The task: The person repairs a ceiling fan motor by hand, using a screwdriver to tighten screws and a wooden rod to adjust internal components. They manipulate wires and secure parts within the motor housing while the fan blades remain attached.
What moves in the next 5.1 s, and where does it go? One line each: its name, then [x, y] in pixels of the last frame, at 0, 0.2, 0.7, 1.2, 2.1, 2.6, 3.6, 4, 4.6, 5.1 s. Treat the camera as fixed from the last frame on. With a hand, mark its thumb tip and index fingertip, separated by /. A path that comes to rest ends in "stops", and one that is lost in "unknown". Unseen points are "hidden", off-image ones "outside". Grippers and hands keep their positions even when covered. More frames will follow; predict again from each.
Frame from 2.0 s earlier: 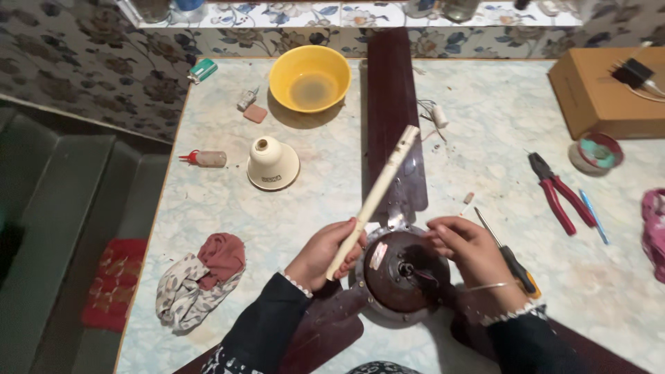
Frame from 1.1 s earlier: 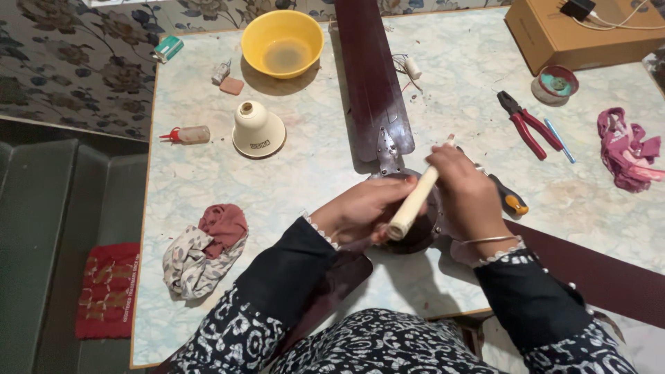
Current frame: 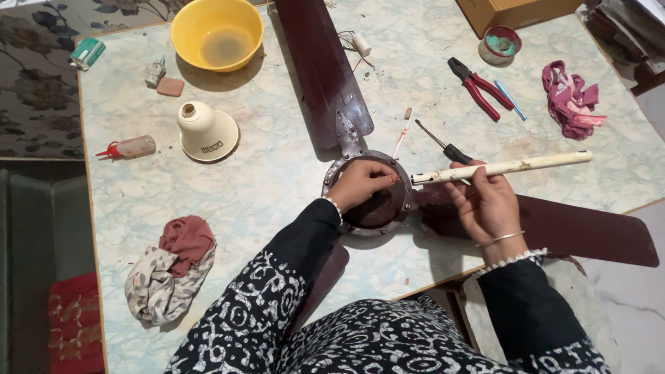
cream metal fan downrod: [503, 168] [496, 166] [499, 162] [505, 154] [465, 128] [449, 120] [508, 182] [508, 183] [488, 161] [496, 162]
left hand: [392, 180]/[395, 180] [393, 180]/[395, 181] [397, 181]/[397, 182] [387, 185]/[387, 180] [356, 194]/[356, 183] [357, 197]/[357, 186] [359, 197]/[366, 184] [361, 198]/[367, 184] [364, 192]/[364, 184] [363, 193]/[366, 182]
right hand: [482, 167]/[471, 165] [473, 165]/[462, 164] [469, 165]/[460, 163] [457, 163]/[456, 156] [413, 147]/[417, 147] [401, 154]/[407, 144] [475, 185]/[468, 187] [474, 187]/[469, 190] [452, 166]/[447, 169] [463, 166]/[462, 160]

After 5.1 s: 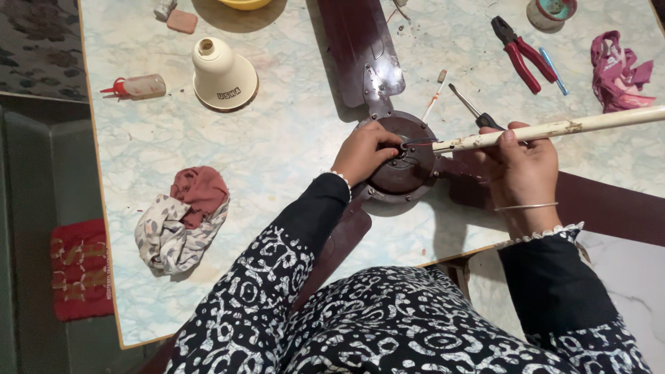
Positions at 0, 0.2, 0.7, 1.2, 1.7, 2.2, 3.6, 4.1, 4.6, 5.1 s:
cream metal fan downrod: [551, 130] [543, 137] [545, 137] [553, 143] [556, 134] [552, 128] [555, 140] [552, 127] [548, 119] [536, 88]
left hand: [395, 153]/[399, 141] [395, 154]/[398, 143] [395, 152]/[397, 141] [415, 148]/[414, 137] [417, 141]/[417, 138] [393, 138]/[398, 127] [391, 150]/[400, 134] [396, 141]/[400, 133] [418, 144]/[418, 141] [412, 143]/[413, 139]
right hand: [512, 131]/[510, 125] [515, 127]/[501, 135] [521, 124]/[514, 132] [513, 126]/[513, 129] [516, 124]/[525, 127] [518, 118]/[531, 122] [511, 141]/[522, 133] [509, 134]/[529, 114] [503, 131]/[524, 114] [488, 111]/[510, 88]

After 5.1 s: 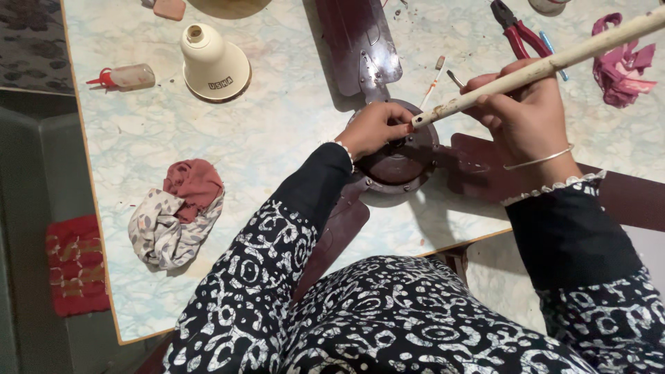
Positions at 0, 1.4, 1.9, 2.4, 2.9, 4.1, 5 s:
cream metal fan downrod: [535, 72] [555, 92] [546, 83] [534, 73] [475, 66] [451, 63] [466, 73]
left hand: [409, 131]/[410, 128] [418, 131]/[415, 141] [416, 122]/[408, 141] [412, 127]/[415, 135] [382, 119]/[390, 113] [381, 118]/[386, 116] [399, 169]/[388, 107]
right hand: [485, 96]/[509, 72] [512, 108]/[532, 89] [500, 97]/[515, 83] [491, 95]/[513, 69] [444, 92]/[467, 62] [417, 113]/[428, 84] [410, 97]/[415, 107]

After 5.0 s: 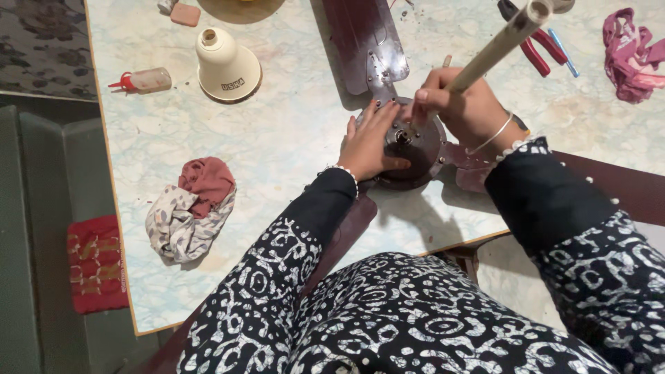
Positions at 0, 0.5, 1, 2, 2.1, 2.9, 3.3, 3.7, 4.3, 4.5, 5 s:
cream metal fan downrod: [475, 69] [462, 68] [464, 75] [441, 92] [438, 95] [434, 77] [435, 55] [427, 48] [481, 38] [474, 35] [443, 66]
left hand: [409, 168]/[397, 106] [410, 167]/[398, 108] [408, 168]/[396, 108] [411, 155]/[393, 98] [412, 150]/[395, 94] [414, 148]/[396, 90] [407, 127]/[399, 104] [400, 117]/[394, 100] [404, 159]/[391, 99] [404, 154]/[393, 98] [406, 124]/[397, 105]
right hand: [419, 94]/[424, 104] [409, 88]/[429, 106] [417, 83]/[426, 107] [438, 72]/[426, 76] [444, 67]/[421, 88] [447, 56]/[431, 90] [437, 56]/[418, 64] [495, 74]/[466, 94] [452, 91]/[436, 32] [418, 77]/[412, 83] [413, 91]/[418, 95]

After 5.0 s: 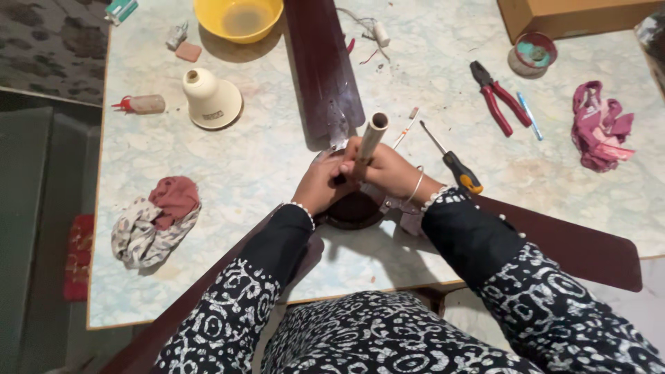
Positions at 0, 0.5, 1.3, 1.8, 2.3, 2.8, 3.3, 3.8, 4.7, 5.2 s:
cream metal fan downrod: [366, 152] [361, 156] [368, 173] [371, 169] [374, 169] [381, 154] [394, 150] [394, 150] [398, 149] [401, 148]
small thin metal pin: hidden hidden hidden hidden hidden hidden [368, 203] [357, 224] [368, 192] [367, 193]
left hand: [355, 187]/[350, 169] [357, 186]/[350, 175] [353, 191]/[356, 180] [357, 192]/[356, 178] [358, 192]/[358, 179] [355, 182]/[362, 165] [358, 197]/[363, 197] [347, 205]/[352, 195] [365, 169]/[369, 164] [367, 171]/[372, 168]
right hand: [344, 167]/[350, 170] [407, 111]/[407, 111] [381, 63]/[374, 61] [399, 64]/[397, 67] [389, 78]/[393, 77] [408, 143]/[407, 141] [369, 207]/[371, 206] [367, 227]/[374, 222] [371, 205]/[373, 200] [368, 205]/[369, 202]

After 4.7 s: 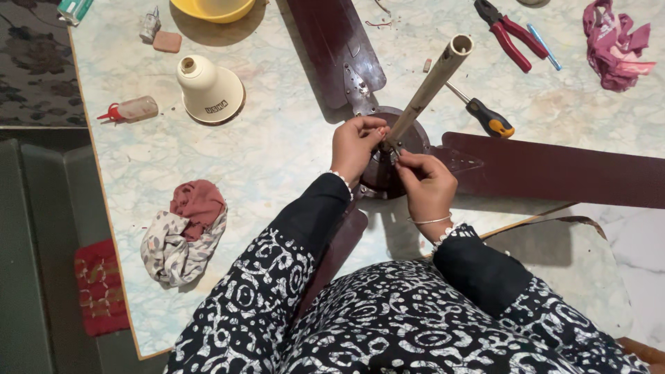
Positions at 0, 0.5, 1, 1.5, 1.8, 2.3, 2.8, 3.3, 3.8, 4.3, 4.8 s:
cream metal fan downrod: [422, 98] [424, 97] [429, 92] [428, 91] [428, 98] [430, 96] [436, 96] [438, 96] [442, 92] [443, 95] [449, 97]
small thin metal pin: [396, 152] [396, 153] [398, 152] [398, 149] [396, 152] [395, 155] [397, 150] [401, 151] [403, 145] stops
left hand: [382, 130]/[385, 124] [386, 131]/[389, 127] [387, 134]/[393, 125] [387, 134]/[394, 124] [385, 136]/[392, 128] [386, 135]/[391, 127] [386, 136]/[391, 128] [385, 137]/[391, 130] [370, 133]/[379, 126] [396, 148]/[393, 136] [396, 149]/[396, 137]
right hand: [401, 164]/[402, 159] [399, 164]/[399, 161] [399, 157]/[400, 155] [400, 153]/[402, 149] [398, 154]/[390, 161] [396, 159]/[395, 159] [395, 153]/[396, 156] [408, 145]/[401, 152] [410, 147]/[408, 145] [412, 141]/[411, 140] [416, 147]/[416, 142]

